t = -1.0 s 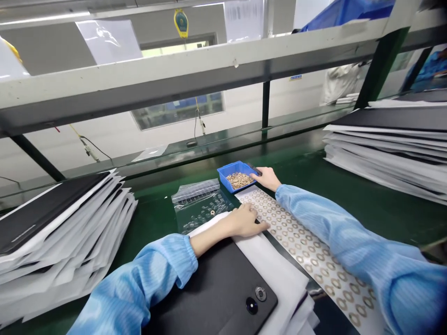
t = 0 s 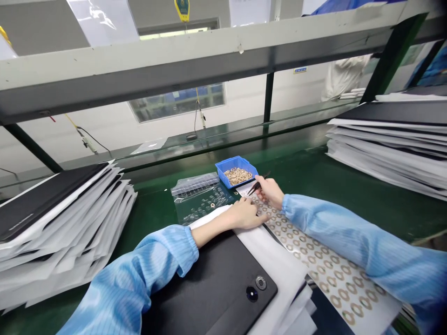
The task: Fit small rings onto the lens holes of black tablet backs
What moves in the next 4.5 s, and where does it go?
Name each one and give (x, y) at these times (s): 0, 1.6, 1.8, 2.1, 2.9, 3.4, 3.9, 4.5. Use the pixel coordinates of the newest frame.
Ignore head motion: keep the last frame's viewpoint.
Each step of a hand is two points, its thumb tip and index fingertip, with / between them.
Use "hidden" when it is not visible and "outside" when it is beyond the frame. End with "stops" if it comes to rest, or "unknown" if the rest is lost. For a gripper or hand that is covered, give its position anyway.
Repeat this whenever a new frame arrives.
black tweezers: (256, 185) (295, 218) (294, 249) (296, 250) (294, 247) (294, 248) (310, 257) (312, 261)
small tan adhesive ring: hidden (277, 252) (267, 283) (262, 280) (260, 277) (260, 277) (263, 274) hidden
left hand: (265, 219)/(259, 210) (264, 208)/(255, 207) (258, 219)/(255, 219) (227, 309)/(252, 280) (231, 307)/(264, 283) (228, 303)/(261, 282) (235, 333)/(265, 283) outside/(266, 281)
right hand: (251, 180)/(250, 182) (284, 211)/(284, 224) (286, 242)/(283, 257) (277, 242)/(280, 258) (275, 242)/(280, 260) (275, 244)/(280, 260) (280, 260)/(279, 265) (281, 264)/(280, 266)

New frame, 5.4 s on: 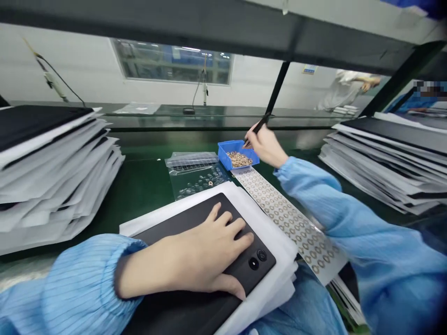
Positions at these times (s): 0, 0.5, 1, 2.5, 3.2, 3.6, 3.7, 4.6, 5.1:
black tweezers: (256, 129) (226, 139) (208, 147) (208, 142) (200, 167) (198, 168) (198, 168) (196, 165) (208, 161)
clear film sheet with black rings: (196, 174) (196, 174) (196, 174) (197, 170) (179, 168) (176, 171) (176, 170) (169, 168) (179, 171)
left hand: (250, 298)/(253, 239) (197, 178)/(195, 176) unknown
right hand: (249, 133)/(246, 134) (218, 143)/(219, 144) (202, 154)/(203, 152) (204, 149)/(204, 149) (199, 174)/(201, 174) (195, 172)/(195, 168) (196, 173)/(197, 169) (196, 169)/(197, 163) (203, 163)/(204, 157)

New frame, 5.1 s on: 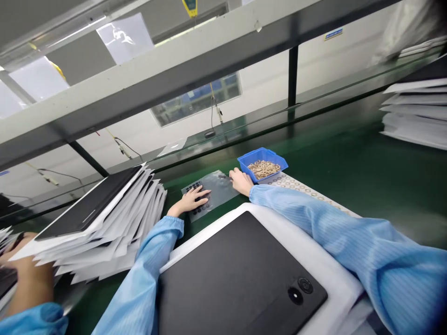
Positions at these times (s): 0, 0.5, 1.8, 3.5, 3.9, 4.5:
black tweezers: (233, 178) (222, 185) (195, 200) (193, 203) (194, 197) (194, 196)
clear film sheet with black rings: (208, 194) (208, 191) (214, 188) stops
left hand: (206, 197)/(205, 190) (190, 190)/(187, 188) (181, 206)/(179, 204) (183, 207)/(182, 207) (188, 203)/(188, 203) (190, 201)/(192, 201)
right hand: (228, 181)/(228, 175) (220, 191)/(220, 186) (195, 202)/(191, 199) (198, 209)/(188, 199) (198, 203)/(193, 202) (189, 201)/(184, 199)

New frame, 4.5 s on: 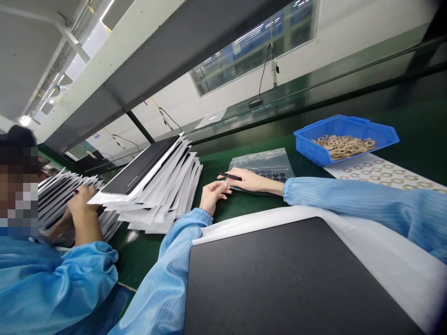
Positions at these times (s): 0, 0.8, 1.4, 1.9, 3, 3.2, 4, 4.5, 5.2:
black tweezers: (232, 177) (231, 174) (234, 172) (233, 174) (230, 180) (231, 180) (233, 170) (237, 175) (241, 168)
clear film sheet with black rings: (258, 169) (260, 170) (260, 170) (260, 170) (260, 171) (260, 170) (260, 171) (258, 172) (246, 169)
left hand: (227, 182)/(228, 181) (223, 181)/(226, 181) (225, 181)/(227, 181) (225, 182)/(227, 182) (228, 186)/(229, 185) (228, 186)/(229, 185) (224, 187)/(223, 186) (233, 189)/(232, 184) (244, 201)/(245, 189)
right hand: (226, 182)/(221, 178) (227, 180)/(227, 181) (227, 184)/(229, 184) (229, 185)/(228, 185) (227, 191)/(228, 191) (227, 192)/(229, 192) (230, 183)/(232, 183) (235, 180)/(237, 175) (240, 181)/(244, 180)

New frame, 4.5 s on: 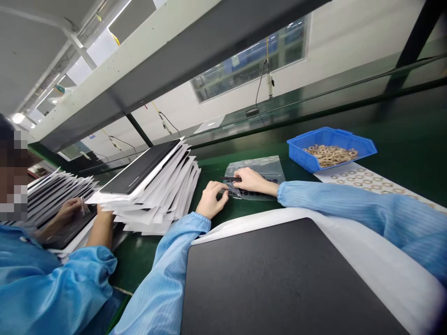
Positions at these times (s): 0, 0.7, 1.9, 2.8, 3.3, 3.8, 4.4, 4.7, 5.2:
black tweezers: (234, 179) (238, 172) (236, 178) (242, 166) (236, 175) (232, 181) (240, 172) (236, 179) (236, 182)
clear film sheet with black rings: (254, 177) (243, 173) (234, 178) (232, 178) (229, 180) (229, 180) (236, 181) stops
left hand: (230, 192)/(229, 187) (241, 204)/(242, 192) (250, 210)/(250, 193) (246, 206)/(246, 193) (251, 210)/(252, 195) (249, 208)/(253, 196) (249, 211)/(257, 203) (251, 211)/(255, 201) (251, 209)/(253, 203)
right hand: (232, 183)/(234, 179) (237, 184)/(241, 184) (232, 189)/(241, 188) (238, 175)/(242, 178) (231, 181)/(235, 183) (229, 185)/(233, 183) (239, 177)/(246, 174) (234, 183)/(242, 180) (234, 193)/(250, 193)

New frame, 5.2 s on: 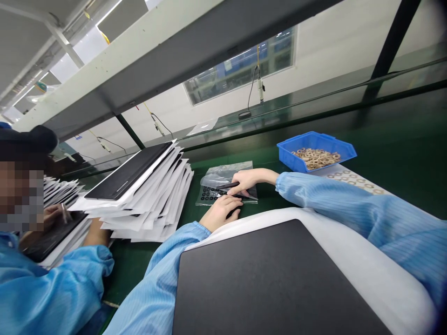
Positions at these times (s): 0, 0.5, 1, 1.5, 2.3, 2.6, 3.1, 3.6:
black tweezers: (228, 185) (230, 184) (237, 183) (238, 174) (244, 164) (242, 165) (238, 167) (237, 168)
left hand: (244, 212)/(245, 206) (244, 212)/(246, 204) (243, 213)/(248, 205) (244, 213)/(251, 206) (242, 213)/(242, 197) (236, 205)/(230, 186) (236, 206)/(230, 189) (236, 207)/(231, 190)
right hand: (227, 196)/(242, 195) (228, 197)/(242, 196) (244, 201)/(248, 195) (243, 190)/(245, 187) (243, 175)/(245, 175) (242, 175)/(245, 175) (241, 175)/(243, 173) (241, 173)/(242, 169)

